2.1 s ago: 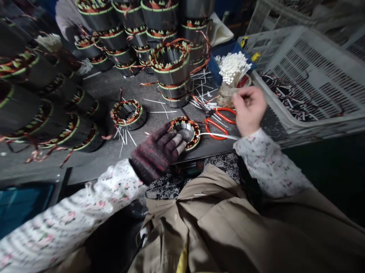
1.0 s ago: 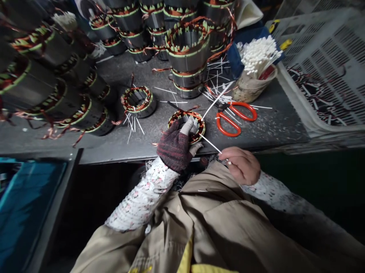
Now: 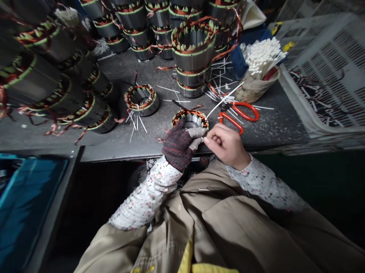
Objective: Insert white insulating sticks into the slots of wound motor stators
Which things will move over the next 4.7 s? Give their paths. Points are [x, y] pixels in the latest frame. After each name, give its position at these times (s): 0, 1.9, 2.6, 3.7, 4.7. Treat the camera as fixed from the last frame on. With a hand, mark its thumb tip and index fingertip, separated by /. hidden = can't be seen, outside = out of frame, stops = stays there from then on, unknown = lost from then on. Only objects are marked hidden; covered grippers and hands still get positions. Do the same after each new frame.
white plastic tie: [224, 99] [199, 85] stops
white plastic tie: [202, 139] [223, 99] stops
white plastic tie: hidden hidden [214, 150] [205, 141] [200, 141]
left hand: [200, 138]/[204, 132] [203, 142]/[198, 139] [202, 143]/[202, 120] [199, 138]/[202, 131] [199, 140]/[201, 136]

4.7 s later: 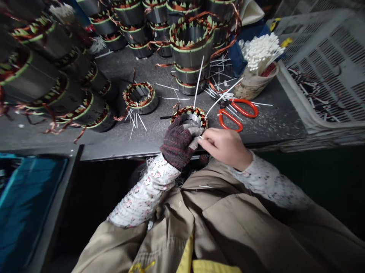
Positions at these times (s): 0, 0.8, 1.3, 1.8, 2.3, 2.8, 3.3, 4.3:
wound motor stator: [190, 124] [191, 123] [192, 125] [189, 128] [188, 128] [186, 126] [131, 81] [127, 70]
wound motor stator: [192, 43] [192, 43] [192, 43] [192, 43] [192, 43] [192, 43] [192, 43] [176, 64]
red-handled scissors: [233, 111] [233, 111] [233, 114] [220, 132] [230, 138] [228, 128] [227, 116] [231, 115]
white plastic tie: [199, 81] [208, 83] [204, 84] [200, 87] [203, 97] hidden hidden hidden
white plastic tie: [224, 93] [240, 97] [227, 102] [219, 112] hidden hidden hidden hidden
white plastic tie: [200, 137] [201, 128] [210, 123] hidden hidden hidden hidden hidden
left hand: [199, 137]/[202, 133] [205, 143]/[198, 142] [203, 145]/[195, 136] [198, 149]/[188, 139] [197, 148]/[190, 138] [200, 147]/[188, 140] [152, 97]/[137, 93] [194, 92]/[186, 82]
right hand: [201, 137]/[210, 146] [211, 104]/[210, 121] [242, 118]/[233, 102] [210, 127]/[209, 115] [225, 135]/[217, 126] [221, 130]/[217, 114] [224, 124]/[223, 116] [224, 124]/[222, 119]

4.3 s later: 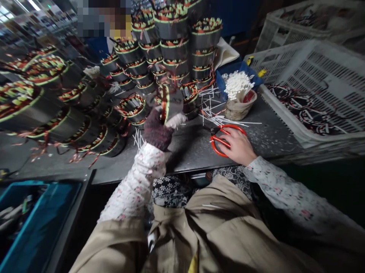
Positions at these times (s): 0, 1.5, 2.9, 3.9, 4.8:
wound motor stator: [169, 104] [182, 143] [183, 146] stops
white plastic tie: hidden hidden [223, 144] [198, 156] [202, 155]
right hand: [219, 144]/[217, 139] [199, 147]/[197, 143] [227, 142]/[222, 144] [209, 165]/[206, 169] [200, 154]/[206, 164]

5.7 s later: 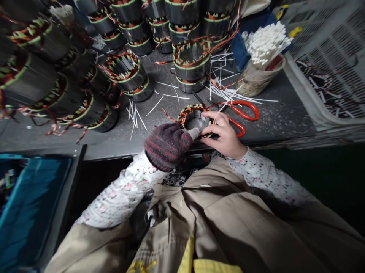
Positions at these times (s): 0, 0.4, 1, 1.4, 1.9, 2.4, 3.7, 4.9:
white plastic tie: [225, 105] [228, 105] [210, 86] [209, 86] [211, 86] [211, 86] [211, 87] [197, 97]
white plastic tie: hidden hidden hidden hidden [220, 124] [208, 128] [205, 134] [218, 83]
left hand: [189, 138]/[196, 130] [191, 138]/[198, 135] [202, 137]/[202, 131] [202, 136]/[200, 133] [203, 137]/[201, 130] [204, 137]/[196, 109] [202, 133]/[206, 128] [192, 136]/[196, 135]
right hand: [200, 137]/[201, 137] [233, 103]/[234, 105] [261, 69]/[269, 65] [258, 66]/[264, 64] [228, 147]/[227, 151] [220, 136]/[219, 145] [208, 135]/[214, 148] [212, 135]/[206, 134]

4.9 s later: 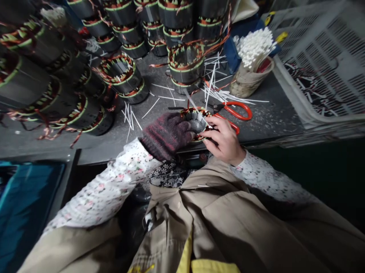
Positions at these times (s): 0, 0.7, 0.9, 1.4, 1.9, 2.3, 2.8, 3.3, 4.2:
wound motor stator: [195, 124] [186, 124] [185, 124] [186, 124] [185, 124] [185, 124] [184, 125] [183, 125] [187, 126]
white plastic tie: [191, 100] [180, 83] [180, 83] [181, 85] [181, 84] [180, 84] [180, 84] [180, 86] [186, 85]
white plastic tie: [210, 86] [186, 96] stops
white plastic tie: hidden hidden [221, 121] [212, 143] [202, 133] [199, 134] [200, 136] [207, 134] [206, 114]
left hand: [188, 138]/[191, 136] [201, 139]/[195, 135] [200, 139]/[195, 135] [200, 138]/[195, 117] [194, 134]/[195, 122] [198, 134]/[200, 131] [198, 136]/[201, 131] [200, 137]/[194, 131] [201, 144]/[190, 136]

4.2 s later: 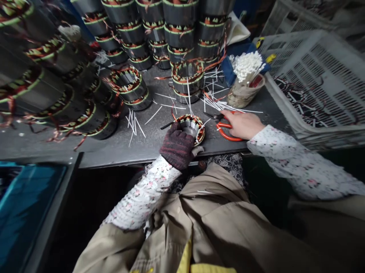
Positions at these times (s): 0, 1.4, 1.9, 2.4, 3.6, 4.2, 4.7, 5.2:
wound motor stator: [188, 132] [164, 126] [117, 65] stops
wound motor stator: [188, 77] [188, 77] [188, 77] [189, 73] [183, 128] [181, 128] [183, 127] [179, 130]
red-handled scissors: [226, 125] [218, 126] [219, 124] [221, 124] [229, 123] stops
left hand: [201, 150]/[191, 142] [169, 123]/[171, 121] [134, 62]/[117, 70] [202, 88]/[195, 81] [191, 145]/[185, 134] [150, 129]/[140, 121] [194, 137]/[191, 132] [194, 140]/[192, 135]
right hand: [232, 129]/[223, 114] [218, 133]/[216, 120] [218, 132]/[216, 125] [217, 133]/[215, 126] [191, 137]/[194, 135] [197, 131]/[195, 130] [198, 125]/[204, 127] [236, 90]/[238, 91]

